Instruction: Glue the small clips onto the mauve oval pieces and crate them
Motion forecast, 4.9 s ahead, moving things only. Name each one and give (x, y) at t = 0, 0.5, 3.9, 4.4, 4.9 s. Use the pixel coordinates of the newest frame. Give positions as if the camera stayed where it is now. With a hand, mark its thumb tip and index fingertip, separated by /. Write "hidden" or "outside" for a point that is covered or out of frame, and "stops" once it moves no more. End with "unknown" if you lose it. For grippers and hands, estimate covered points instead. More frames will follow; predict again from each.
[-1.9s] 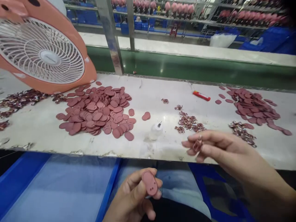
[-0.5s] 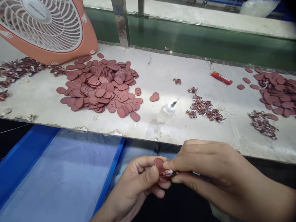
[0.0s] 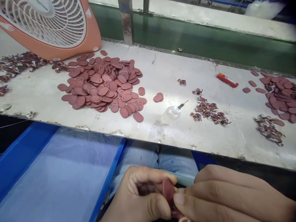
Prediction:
clear glue bottle with needle tip: (170, 115) (170, 115) (170, 115) (181, 120) (185, 153)
small brown and white clip: (173, 185) (170, 192) hidden hidden hidden
mauve oval piece: (138, 117) (138, 117) (138, 117) (147, 134) (161, 163)

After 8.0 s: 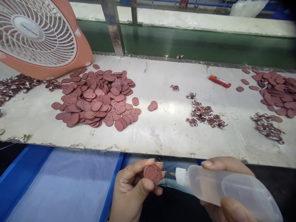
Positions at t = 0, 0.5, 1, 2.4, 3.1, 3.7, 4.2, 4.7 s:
clear glue bottle with needle tip: hidden (154, 128) (164, 131) stops
mauve oval piece: (152, 174) hidden hidden (165, 188) (162, 188) (162, 198) (163, 210) (157, 193)
small brown and white clip: (192, 121) (192, 121) (191, 119) (173, 189) (171, 189) (175, 216) outside (173, 210)

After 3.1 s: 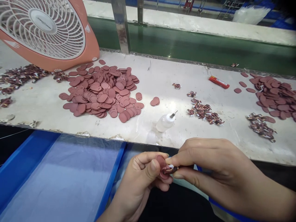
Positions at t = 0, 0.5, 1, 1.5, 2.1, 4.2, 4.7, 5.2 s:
mauve oval piece: (162, 167) (164, 172) (164, 180) (159, 168) (151, 171) hidden hidden hidden
small brown and white clip: (170, 169) (173, 187) (177, 203) (172, 183) (160, 181) hidden hidden hidden
mauve oval piece: (123, 117) (123, 117) (123, 117) (123, 117) (123, 117) (123, 117) (123, 117) (126, 133)
left hand: (160, 157)/(168, 160) (167, 174)/(170, 164) (177, 179)/(168, 170) (161, 168)/(168, 161) (147, 171)/(160, 163) (81, 135)/(78, 136) (67, 134)/(62, 134) (126, 144)/(131, 136)
right hand: (177, 174)/(170, 174) (184, 189)/(168, 181) unknown

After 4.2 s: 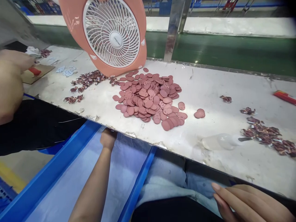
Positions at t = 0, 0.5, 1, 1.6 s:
clear glue bottle with needle tip: (219, 142) (219, 142) (221, 142) (235, 171)
mauve oval piece: (166, 125) (166, 125) (169, 140) (200, 168)
left hand: (116, 130)/(113, 130) (111, 128)/(106, 127) (168, 151)/(179, 146) (203, 173)/(205, 169)

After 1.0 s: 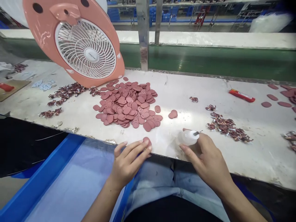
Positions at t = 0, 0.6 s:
clear glue bottle with needle tip: (187, 138) (192, 161)
mauve oval piece: (147, 142) (169, 163)
left hand: (147, 153)/(154, 147) (170, 167)/(171, 164)
right hand: (184, 147)/(186, 134) (175, 164)/(180, 156)

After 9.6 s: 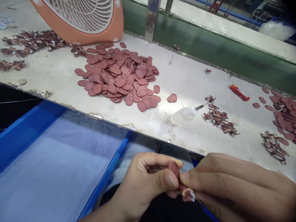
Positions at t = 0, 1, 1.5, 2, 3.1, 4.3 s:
mauve oval piece: (174, 173) (167, 170) (159, 166) (123, 147) hidden hidden
small brown and white clip: (187, 194) (167, 171) (162, 165) (123, 153) hidden hidden
left hand: (181, 176)/(183, 168) (164, 158)/(174, 175) (137, 152)/(167, 164) (121, 158)/(119, 162) (94, 119)/(92, 119) (141, 132)/(133, 110)
right hand: (195, 190)/(183, 184) (183, 186)/(174, 171) (172, 177)/(164, 172) (126, 162)/(120, 156) (153, 167)/(148, 166) (187, 132)/(209, 114)

